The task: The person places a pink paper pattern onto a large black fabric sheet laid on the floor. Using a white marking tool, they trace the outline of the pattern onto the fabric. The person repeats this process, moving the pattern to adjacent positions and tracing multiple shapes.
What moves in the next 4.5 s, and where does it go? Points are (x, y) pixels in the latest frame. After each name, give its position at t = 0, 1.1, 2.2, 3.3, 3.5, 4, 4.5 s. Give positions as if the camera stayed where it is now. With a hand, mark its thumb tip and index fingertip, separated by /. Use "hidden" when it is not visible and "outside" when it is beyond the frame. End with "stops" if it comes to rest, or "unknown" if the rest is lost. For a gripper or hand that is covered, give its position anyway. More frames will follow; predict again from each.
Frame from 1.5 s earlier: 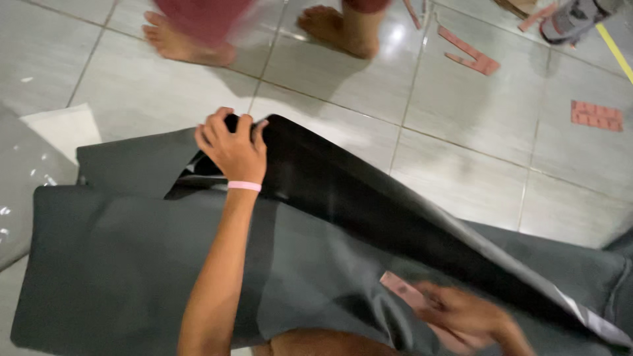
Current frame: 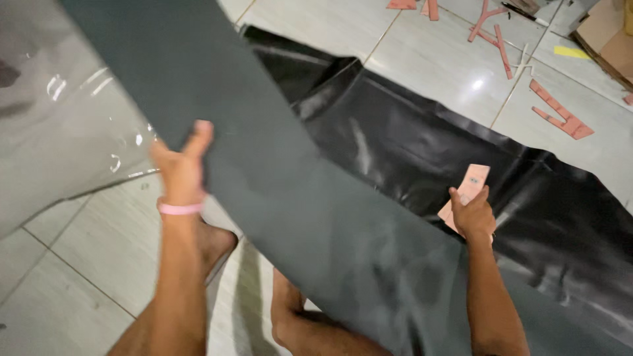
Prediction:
black fabric sheet with grey backing: (346, 203) (354, 190) (387, 192) (367, 213) stops
long tapered pink paper pattern: (467, 193) (497, 224) (497, 224) (497, 224) (497, 224) (497, 224) (500, 267)
small rounded triangular pink pattern: (485, 227) (524, 265) stops
thin white marking tool: hidden outside hidden (582, 342) (583, 308) outside outside
left hand: (201, 130)/(182, 121) (220, 218)/(178, 228) (339, 211)/(330, 189) (275, 204)/(237, 213) (274, 226)/(234, 238) (380, 213)/(375, 197) (517, 253)/(520, 256)
right hand: (452, 191)/(490, 188) (604, 280)/outside outside (540, 284)/(546, 298) (542, 273)/(546, 285) (496, 322)/(512, 321) (459, 340)/(466, 333)

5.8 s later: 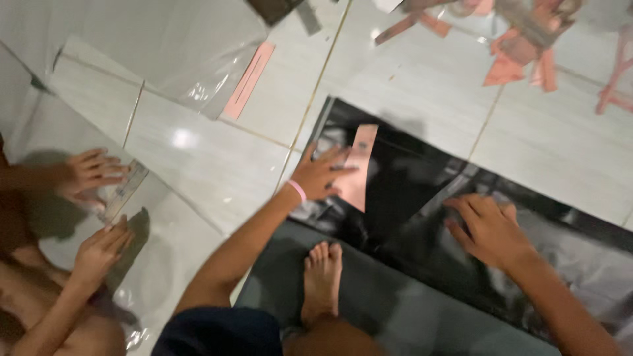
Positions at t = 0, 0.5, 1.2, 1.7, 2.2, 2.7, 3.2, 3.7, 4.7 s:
long tapered pink paper pattern: (358, 168) (347, 162) (337, 156) (338, 150) (337, 152) (337, 151) (338, 151) (337, 134) (335, 155)
left hand: (341, 192)/(357, 168) (316, 170)/(326, 133) (311, 165)/(326, 134) (315, 165)/(327, 130) (312, 166)/(325, 131) (313, 165)/(326, 131) (312, 167)/(326, 130) (331, 157)/(339, 132) (307, 172)/(343, 139)
right hand: (450, 227)/(448, 202) (340, 181)/(359, 146) (341, 174)/(353, 148) (338, 186)/(346, 163) (337, 187)/(344, 164) (344, 184)/(345, 165) (337, 187)/(344, 164) (363, 156)/(380, 138) (329, 119)/(326, 118)

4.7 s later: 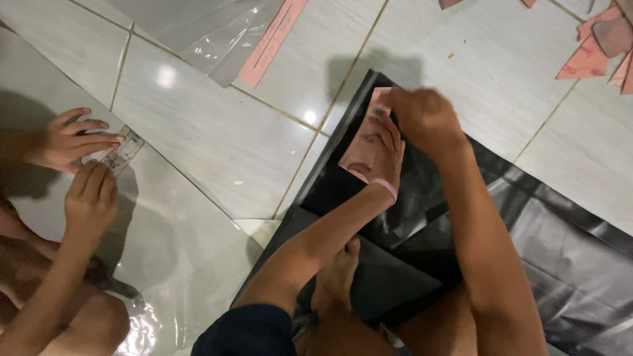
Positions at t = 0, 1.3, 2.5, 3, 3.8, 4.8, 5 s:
long tapered pink paper pattern: (368, 138) (383, 134) (375, 144) (372, 117) (409, 137) stops
thin white marking tool: hidden (366, 177) (392, 120) (476, 180) hidden hidden hidden
left hand: (345, 163)/(391, 129) (358, 157)/(380, 136) (347, 161)/(372, 123) (371, 135)/(368, 112) (388, 172)/(401, 123) (388, 169)/(398, 118) (387, 169)/(399, 118)
right hand: (390, 109)/(383, 106) (382, 194)/(374, 185) (412, 125)/(403, 121) (494, 192)/(483, 188) (397, 178)/(426, 144) stops

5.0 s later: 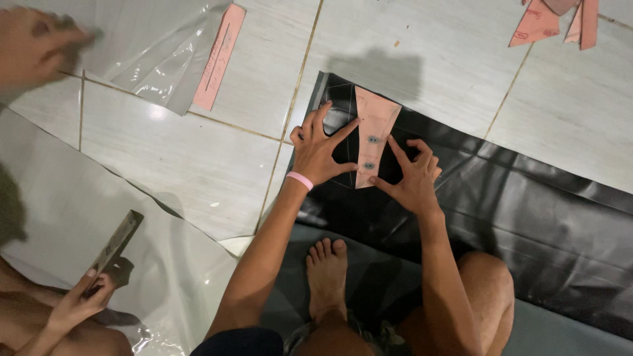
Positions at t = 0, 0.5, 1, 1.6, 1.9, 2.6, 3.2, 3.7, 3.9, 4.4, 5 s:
long tapered pink paper pattern: (374, 135) (374, 135) (372, 126) (371, 126) (377, 123) (380, 134) (379, 136) (381, 137) (380, 135) (379, 137) (358, 140)
thin white marking tool: hidden hidden hidden (369, 95) (378, 97) (383, 194) (369, 195) (386, 170) (381, 170) (387, 146) (472, 210)
left hand: (359, 173)/(360, 122) (358, 181)/(358, 123) (390, 159)/(389, 142) (377, 164)/(391, 137) (381, 155)/(385, 138) (369, 157)/(383, 132) (365, 162)/(384, 130) (365, 158)/(381, 123) (367, 168)/(379, 124) (365, 170)/(378, 124) (366, 128)/(354, 123)
right hand: (369, 183)/(390, 141) (369, 183)/(389, 141) (372, 175)/(365, 167) (378, 113)/(373, 109) (398, 104)/(385, 95) (397, 205)/(388, 196) (394, 207)/(383, 200) (404, 176)/(396, 171) (402, 173)/(395, 168) (406, 148)/(398, 146) (476, 206)/(472, 203)

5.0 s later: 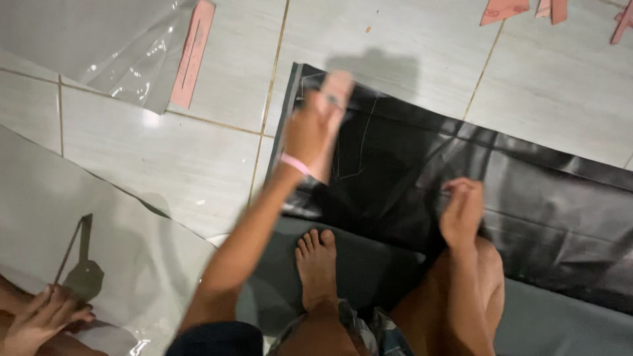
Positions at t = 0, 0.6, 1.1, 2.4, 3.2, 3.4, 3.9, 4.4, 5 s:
long tapered pink paper pattern: (331, 124) (392, 148) (387, 145) (387, 145) (386, 147) (387, 147) (380, 139) (382, 142) (388, 144)
thin white marking tool: (450, 188) hidden hidden hidden hidden hidden hidden hidden (411, 100)
left hand: (339, 110)/(327, 106) (372, 166)/(381, 126) (369, 168)/(381, 121) (378, 162)/(386, 125) (380, 152)/(392, 130) (383, 152)/(393, 129) (369, 174)/(391, 150) (365, 175)/(394, 148) (390, 163)/(395, 158)
right hand: (454, 183)/(449, 180) (387, 193)/(405, 160) (379, 190)/(400, 159) (383, 188)/(400, 158) (385, 192)/(398, 162) (386, 192)/(399, 163) (387, 174)/(375, 162) (407, 139)/(391, 130) (433, 108)/(423, 101)

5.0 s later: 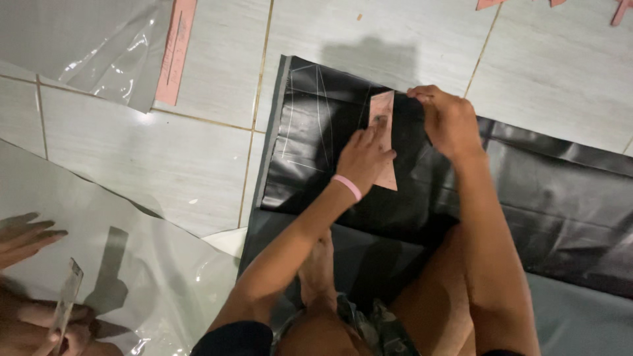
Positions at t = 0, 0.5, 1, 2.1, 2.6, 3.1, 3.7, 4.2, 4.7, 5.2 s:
long tapered pink paper pattern: (382, 138) (378, 139) (380, 137) (383, 135) (332, 104) (428, 135) (416, 124) stops
thin white marking tool: (404, 93) (380, 189) (405, 182) (395, 113) (516, 156) (502, 162) (486, 168) (490, 169) (488, 168) (485, 165)
left hand: (384, 158)/(390, 153) (375, 158)/(379, 156) (367, 159)/(380, 155) (377, 158)/(384, 152) (344, 109)/(328, 110) (405, 166)/(402, 123) (404, 164)/(402, 110) (402, 166)/(400, 109) stops
right hand: (426, 101)/(415, 94) (401, 206)/(389, 195) (424, 190)/(417, 182) (415, 115)/(408, 114) (543, 170)/(528, 166) (443, 191)/(462, 152) (411, 179)/(432, 134) (412, 180)/(429, 135) (409, 179)/(428, 135) (407, 176)/(426, 132)

